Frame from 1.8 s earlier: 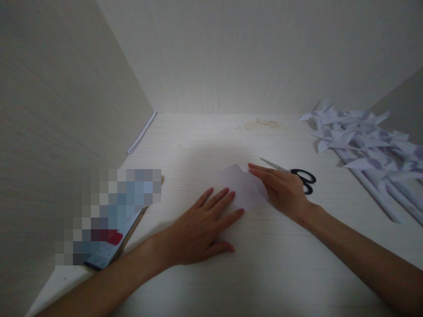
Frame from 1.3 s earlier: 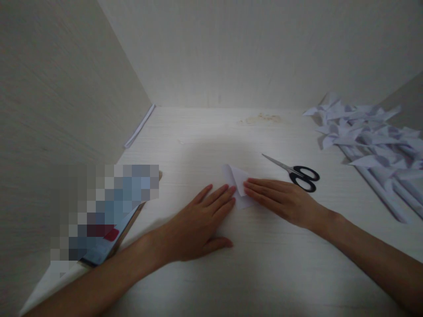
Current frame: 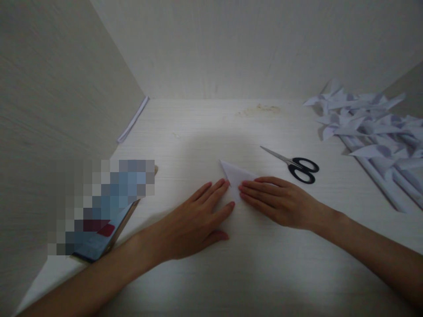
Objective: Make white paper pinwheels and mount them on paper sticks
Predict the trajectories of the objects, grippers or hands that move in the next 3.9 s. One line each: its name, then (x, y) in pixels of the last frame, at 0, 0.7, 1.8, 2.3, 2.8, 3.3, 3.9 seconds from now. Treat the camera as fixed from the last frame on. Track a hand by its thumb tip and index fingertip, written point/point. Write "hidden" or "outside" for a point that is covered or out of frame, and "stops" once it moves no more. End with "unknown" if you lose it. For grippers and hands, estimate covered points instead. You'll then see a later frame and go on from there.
left hand: (225, 236)/(234, 207) (226, 230)/(237, 206) (226, 233)/(236, 207) (231, 232)/(239, 200) (235, 231)/(240, 206) stops
right hand: (256, 203)/(241, 198) (255, 205)/(240, 200) (255, 206)/(240, 202) (255, 207)/(239, 197) (238, 193)/(227, 179) (234, 184)/(221, 168) (253, 212)/(239, 177)

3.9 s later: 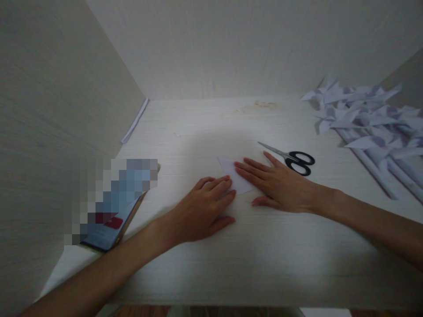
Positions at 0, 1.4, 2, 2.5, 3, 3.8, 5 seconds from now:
white paper square: (238, 178) (240, 176) (243, 178) (241, 182) (232, 194) (242, 213) (239, 196)
left hand: (234, 220)/(235, 196) (228, 214)/(235, 195) (228, 212)/(235, 195) (228, 205)/(235, 188) (224, 182)/(227, 194) (234, 204)/(238, 218) (219, 178)/(215, 186)
right hand: (251, 204)/(237, 172) (253, 180)/(252, 166) (249, 191)/(250, 172) (255, 190)/(250, 177) (249, 241)/(237, 236) (238, 208)/(245, 213) (250, 189)/(251, 177)

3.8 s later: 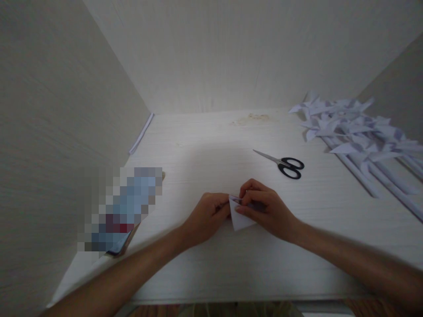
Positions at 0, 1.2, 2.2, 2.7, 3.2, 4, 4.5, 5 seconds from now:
white paper square: (241, 214) (238, 198) (242, 199) (239, 202) (234, 205) (233, 200) (243, 191) (243, 186)
left hand: (234, 206)/(238, 219) (220, 182)/(216, 190) (232, 190)/(233, 194) (229, 198)/(233, 198) (226, 191)/(229, 179) (222, 193)/(213, 162) (228, 205)/(233, 192) (241, 226)/(244, 194)
right hand: (238, 209)/(244, 214) (247, 191)/(248, 181) (251, 197)/(263, 201) (254, 193)/(265, 199) (255, 188)/(249, 181) (258, 214)/(244, 216) (263, 183)/(254, 181) (255, 185)/(247, 170)

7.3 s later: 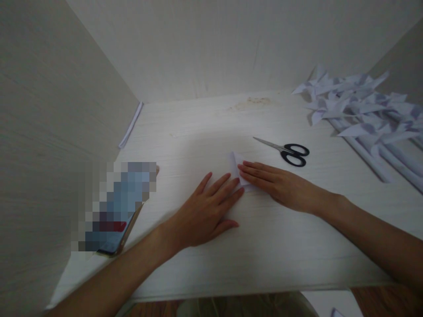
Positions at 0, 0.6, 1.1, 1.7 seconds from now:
right hand: (261, 185)/(240, 176) (263, 190)/(238, 183) (261, 194)/(238, 186) unknown

